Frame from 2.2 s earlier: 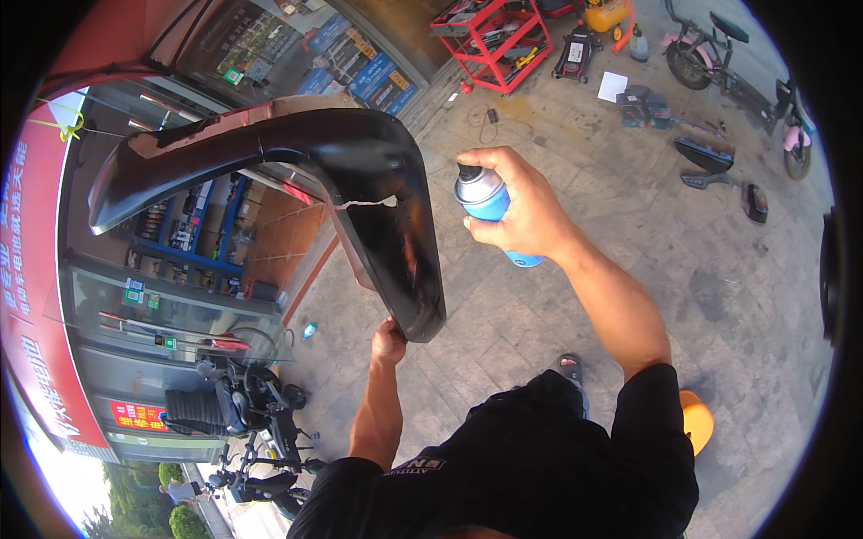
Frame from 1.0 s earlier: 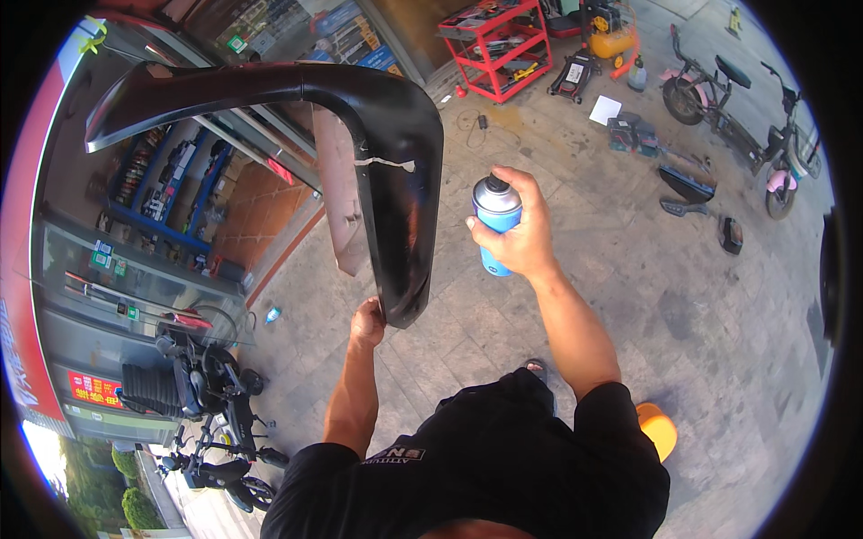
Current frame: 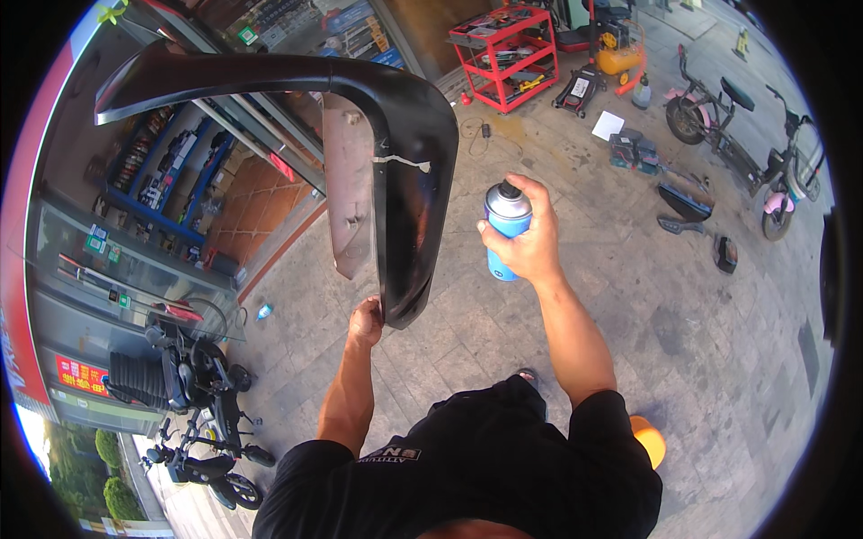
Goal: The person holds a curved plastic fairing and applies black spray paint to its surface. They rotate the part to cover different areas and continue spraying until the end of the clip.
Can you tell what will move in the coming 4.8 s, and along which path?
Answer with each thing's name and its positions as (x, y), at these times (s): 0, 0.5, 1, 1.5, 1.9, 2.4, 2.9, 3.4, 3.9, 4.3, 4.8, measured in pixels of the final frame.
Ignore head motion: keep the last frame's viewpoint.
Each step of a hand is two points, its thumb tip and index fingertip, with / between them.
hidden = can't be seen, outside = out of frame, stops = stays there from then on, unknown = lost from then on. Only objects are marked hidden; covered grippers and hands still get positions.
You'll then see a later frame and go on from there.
curved black plastic fairing: (402, 124) (410, 120) (422, 114) (418, 111) stops
blue spray paint can: (508, 228) (533, 234) (537, 261) (521, 222) (514, 223) (514, 220) (515, 222) (515, 221) (544, 227) (551, 232) (524, 228)
right hand: (484, 223)/(509, 177) (519, 234)/(548, 192) (521, 265)/(531, 226) (501, 211)/(530, 172) (494, 213)/(520, 174) (492, 211)/(522, 172) (492, 214)/(522, 174) (493, 215)/(523, 174) (519, 218)/(552, 181) (521, 233)/(557, 195) (503, 220)/(538, 182)

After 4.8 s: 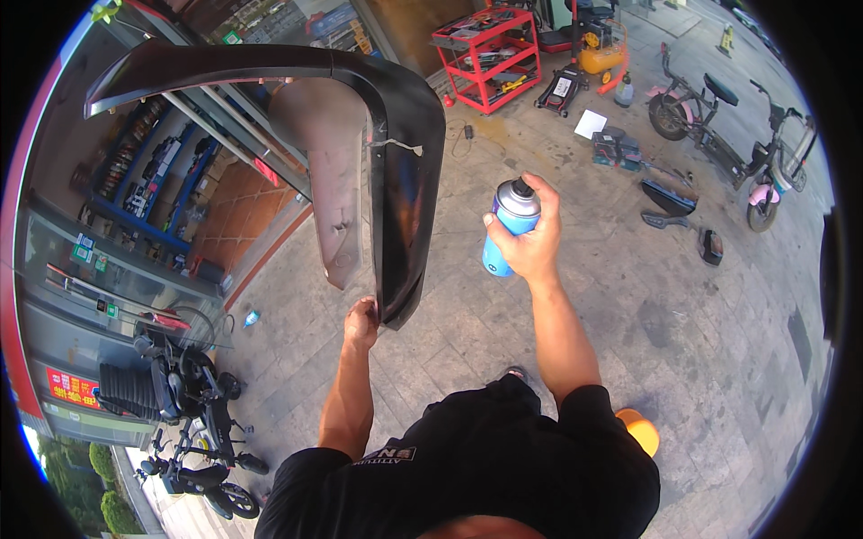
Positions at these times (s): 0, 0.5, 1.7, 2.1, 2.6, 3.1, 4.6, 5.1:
curved black plastic fairing: (402, 110) (393, 112) (396, 114) (397, 115) (397, 115) (396, 116) (413, 95) (429, 85)
blue spray paint can: (510, 225) (506, 227) (497, 223) (496, 223) (511, 218) (501, 207) (451, 177) (450, 227)
right hand: (489, 218)/(523, 179) (484, 222)/(513, 181) (475, 219)/(503, 176) (474, 218)/(502, 175) (488, 211)/(517, 172) (480, 196)/(507, 157) (432, 183)/(427, 132) (438, 237)/(431, 195)

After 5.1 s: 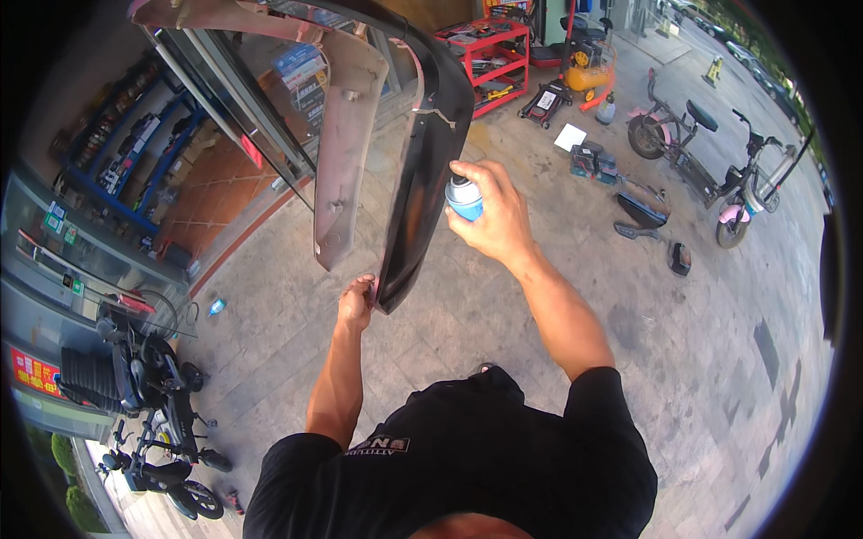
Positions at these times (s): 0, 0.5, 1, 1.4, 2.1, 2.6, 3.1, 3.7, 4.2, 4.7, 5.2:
curved black plastic fairing: (438, 78) (444, 83) (446, 88) (443, 84) (429, 93) (421, 94) (417, 128) (420, 158) (426, 163) (428, 162) (431, 169)
blue spray paint can: (468, 202) (447, 238) (442, 227) (456, 217) (477, 190) (476, 197) (445, 260) (433, 281) (424, 280) (418, 292) (426, 287)
right hand: (453, 212)/(455, 169) (438, 247)/(435, 207) (432, 238)/(428, 200) (443, 225)/(445, 184) (459, 199)/(475, 158) (458, 205)/(473, 163) (433, 269)/(442, 231) (423, 289)/(429, 256) (414, 287)/(420, 253) (412, 297)/(414, 263) (418, 294)/(418, 260)

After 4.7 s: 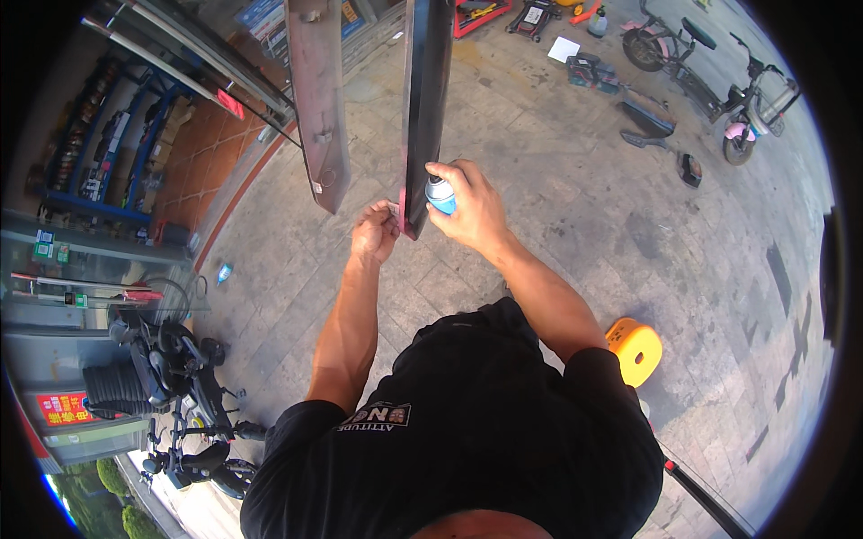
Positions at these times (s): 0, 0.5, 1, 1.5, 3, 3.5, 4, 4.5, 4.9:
curved black plastic fairing: (427, 67) (432, 75) (428, 90) (403, 75) (304, 15) (292, 20) (290, 39) (293, 41) (297, 39)
blue spray paint can: (442, 197) (450, 190) (450, 222) (459, 202) (465, 217) (489, 88) (481, 74) (476, 65) (486, 61)
left hand: (385, 208)/(388, 200) (392, 210)/(396, 206) (390, 212)/(392, 207) (381, 215)/(384, 209) (339, 229)/(345, 213) stops
right hand: (435, 204)/(434, 164) (442, 200)/(438, 160) (439, 229)/(446, 191) (444, 209)/(458, 169) (452, 228)/(459, 188) (466, 97)/(490, 49) (461, 81)/(477, 32) (458, 77)/(477, 25) (466, 73)/(483, 23)

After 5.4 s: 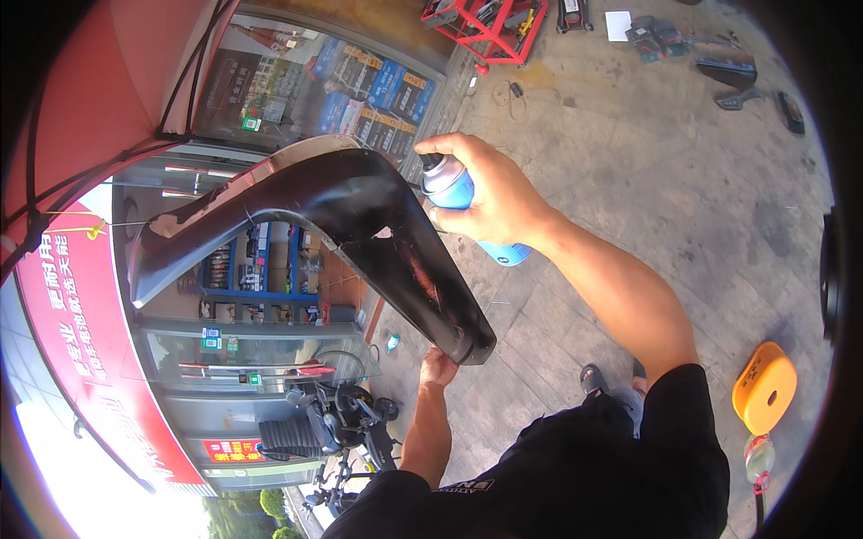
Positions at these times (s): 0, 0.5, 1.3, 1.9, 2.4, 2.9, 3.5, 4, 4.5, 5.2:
curved black plastic fairing: (344, 197) (330, 215) (345, 150) (393, 171) (406, 211) (409, 231) (413, 198) (383, 167) (359, 149) (345, 125)
blue spray paint can: (461, 199) (474, 210) (525, 343) (530, 382) (532, 402) (515, 400) (539, 414) stops
left hand: (440, 345)/(447, 328) (433, 349)/(442, 332) (440, 333)/(445, 313) (460, 309)/(462, 300) (450, 316)/(452, 307) (421, 328)/(431, 312) (488, 321)/(490, 313) (519, 309)/(523, 301) (513, 310)/(516, 300) (410, 265)/(408, 257)
right hand: (435, 210)/(422, 149) (449, 223)/(439, 161) (507, 342)/(515, 301) (519, 373)/(546, 351) (521, 393)/(552, 367) (502, 403)/(525, 371) (528, 407)/(553, 398) (529, 404)/(556, 402) (534, 403)/(562, 398) (538, 405)/(564, 395)

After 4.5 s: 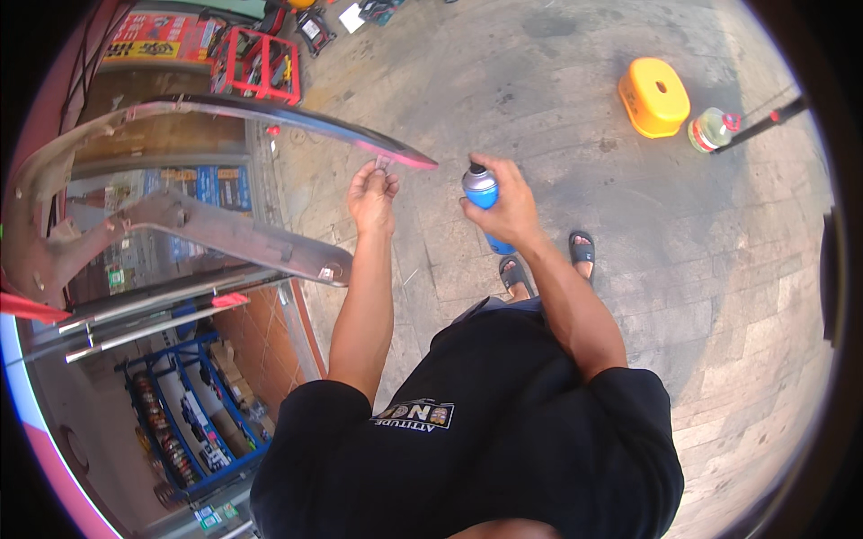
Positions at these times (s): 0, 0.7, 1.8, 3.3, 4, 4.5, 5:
curved black plastic fairing: (182, 108) (175, 170) (201, 125) (187, 181) stops
blue spray paint can: (484, 199) (497, 218) (482, 269) (416, 259) (426, 238) (424, 249) (429, 242)
left hand: (379, 173)/(374, 164) (291, 263)/(286, 261) (289, 247)/(287, 242) (306, 268)/(302, 261) (313, 262)/(307, 257) stops
right hand: (468, 202)/(475, 157) (480, 216)/(483, 174) (465, 263)/(474, 223) (406, 263)/(396, 227) (419, 243)/(411, 208) (418, 255)/(409, 222) (422, 247)/(415, 213)

